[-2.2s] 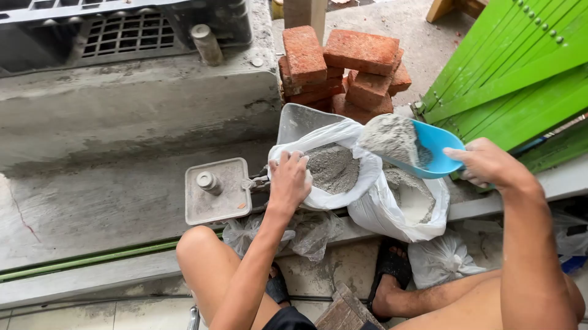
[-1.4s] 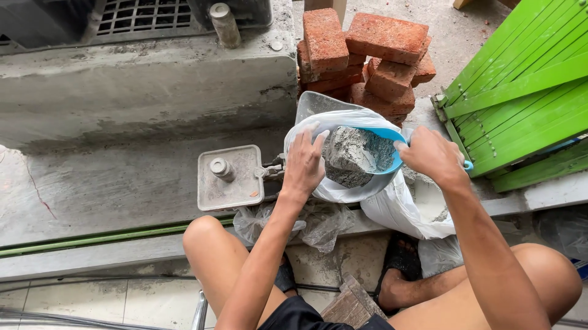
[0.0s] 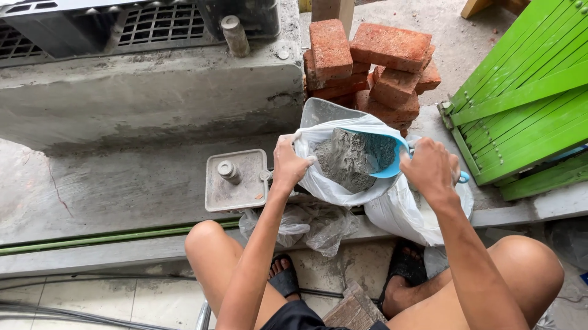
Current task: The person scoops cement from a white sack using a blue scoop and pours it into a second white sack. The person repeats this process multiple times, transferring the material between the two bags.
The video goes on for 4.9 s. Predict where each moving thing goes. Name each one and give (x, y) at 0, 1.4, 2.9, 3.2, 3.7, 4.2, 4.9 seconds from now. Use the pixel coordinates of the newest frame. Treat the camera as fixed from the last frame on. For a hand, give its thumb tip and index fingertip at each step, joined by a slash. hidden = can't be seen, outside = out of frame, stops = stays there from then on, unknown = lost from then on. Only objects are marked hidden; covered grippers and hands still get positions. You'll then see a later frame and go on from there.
left hand: (311, 159)/(299, 134) (316, 137)/(312, 140) (316, 129)/(314, 132) (318, 127)/(312, 131) (321, 129)/(313, 134) (309, 138)/(309, 135) (314, 135)/(307, 136)
right hand: (403, 149)/(412, 161) (401, 152)/(409, 158) (405, 156)/(414, 158) (411, 156)/(419, 157) (412, 152)/(418, 156) (414, 150)/(424, 152) (411, 149)/(423, 152)

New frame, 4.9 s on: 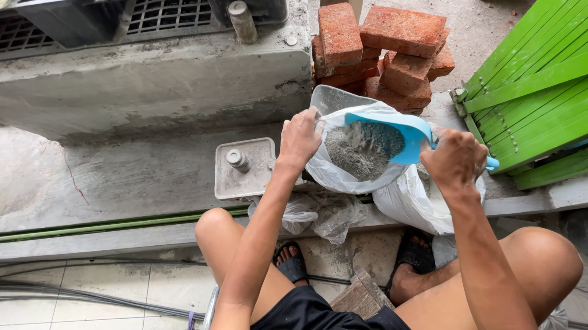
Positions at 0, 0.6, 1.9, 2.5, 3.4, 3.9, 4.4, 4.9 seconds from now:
blue plastic scoop: (404, 136) (398, 137) (500, 170) (482, 190) (465, 199) (460, 202) (448, 199) (457, 201)
white sack of cement: (423, 195) (423, 195) (442, 181) (435, 181) (434, 179) (434, 175) (435, 176) (440, 179)
left hand: (322, 123)/(315, 124) (322, 123)/(314, 124) (460, 223)/(458, 204) (433, 226)/(447, 221) (432, 216)/(435, 221) (442, 217)/(442, 219) (450, 212)/(448, 211) (441, 218)/(445, 200)
right hand: (421, 137)/(433, 140) (409, 136)/(427, 139) (506, 186)/(525, 191) (495, 203)/(507, 183) (483, 213)/(487, 213) (476, 215)/(482, 217) (455, 212)/(464, 213) (461, 219)/(468, 221)

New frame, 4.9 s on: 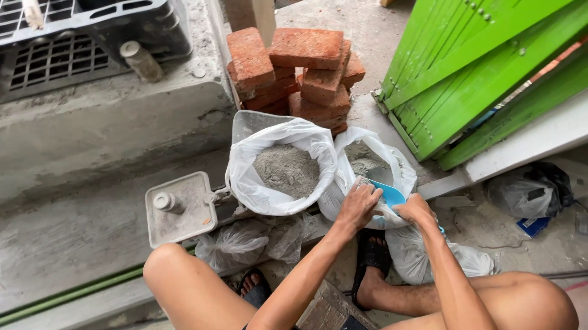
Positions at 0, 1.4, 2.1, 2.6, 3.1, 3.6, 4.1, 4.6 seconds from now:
blue plastic scoop: (390, 194) (381, 146) (315, 157) (310, 159) (313, 157) (311, 154) (310, 153) (299, 157)
white sack of cement: (370, 178) (362, 191) stops
left hand: (379, 214)/(378, 196) (275, 158)/(272, 155) (253, 184)/(248, 175) (255, 175)/(249, 164) (240, 178)/(244, 164) (259, 176)/(260, 170) (248, 170)/(253, 161) (244, 178)/(241, 171)
right hand: (396, 210)/(405, 210) (404, 154)/(416, 160) (333, 155)/(344, 162) (320, 153)/(330, 159) (326, 152)/(336, 161) (322, 145)/(330, 150) (327, 152)/(330, 145) (318, 155)/(308, 142)

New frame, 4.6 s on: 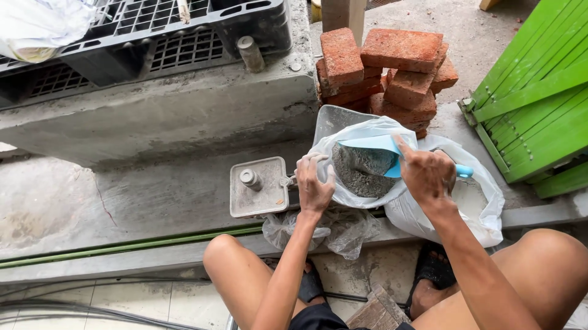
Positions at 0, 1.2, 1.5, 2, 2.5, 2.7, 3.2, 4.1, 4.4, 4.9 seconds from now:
blue plastic scoop: (386, 154) (374, 153) (389, 151) (397, 155) (395, 159) (387, 163) (397, 159) (408, 153) (404, 156) (394, 157)
left hand: (328, 167)/(327, 160) (324, 143)/(319, 147) (318, 132)/(315, 138) (317, 137)/(315, 135) (326, 149)/(331, 133) (324, 151)/(326, 133) (317, 159)/(322, 154) (317, 175)/(309, 183) (332, 168)/(316, 168) (327, 163)/(320, 151)
right hand: (407, 154)/(398, 141) (389, 133)/(374, 137) (401, 126)/(386, 138) (419, 128)/(399, 139) (415, 135)/(393, 145) (406, 143)/(385, 148) (428, 137)/(412, 140) (431, 125)/(407, 140) (419, 124)/(400, 139) (420, 128)/(400, 138)

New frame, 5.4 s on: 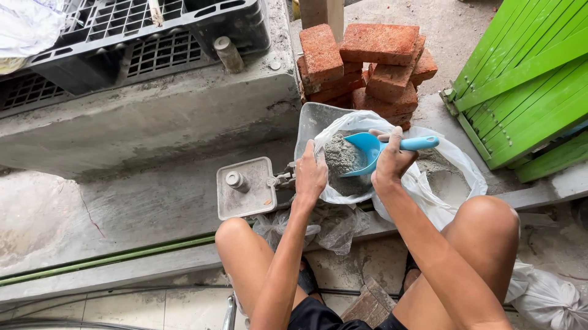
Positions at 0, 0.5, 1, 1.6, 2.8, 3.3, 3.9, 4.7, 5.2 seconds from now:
blue plastic scoop: (369, 151) (377, 146) (395, 135) (397, 134) (381, 144) (376, 149) (368, 153) (369, 149) (375, 149)
left hand: (321, 149)/(316, 142) (303, 147)/(301, 152) (311, 155)/(299, 152) (306, 158)/(299, 156) (317, 140)/(300, 120) (332, 128)/(336, 121) (324, 134)/(333, 130) (310, 134)/(314, 134) (312, 138)/(314, 136)
right hand: (396, 128)/(376, 139) (411, 123)/(391, 133) (432, 109)/(410, 121) (436, 107)/(413, 122) (385, 117)/(378, 142) (378, 134)/(371, 153) (368, 138)/(363, 155) (373, 151)/(365, 160) (381, 153)/(372, 158)

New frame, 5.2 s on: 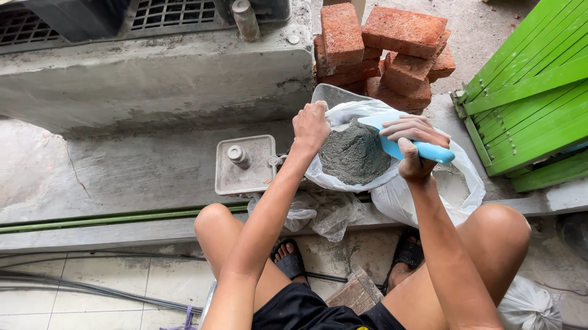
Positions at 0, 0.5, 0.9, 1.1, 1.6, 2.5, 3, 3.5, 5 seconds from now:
blue plastic scoop: (393, 135) (376, 131) (354, 139) (353, 142) (369, 123) (405, 135) (404, 142) (383, 158) (361, 151)
left hand: (322, 119)/(324, 117) (319, 117)/(321, 118) (315, 124)/(316, 123) (321, 121)/(316, 124) (325, 125)/(319, 127) (342, 153)/(333, 148) (372, 194)/(373, 204) (364, 192)/(374, 203) (365, 196)/(376, 207)
right hand: (400, 139)/(388, 144) (388, 137)/(374, 132) (363, 138)/(353, 144) (366, 135)/(362, 150) (385, 135)/(377, 139) (427, 104)/(424, 128) (449, 105)/(449, 115) (409, 120)/(420, 118) (400, 110)/(396, 124)

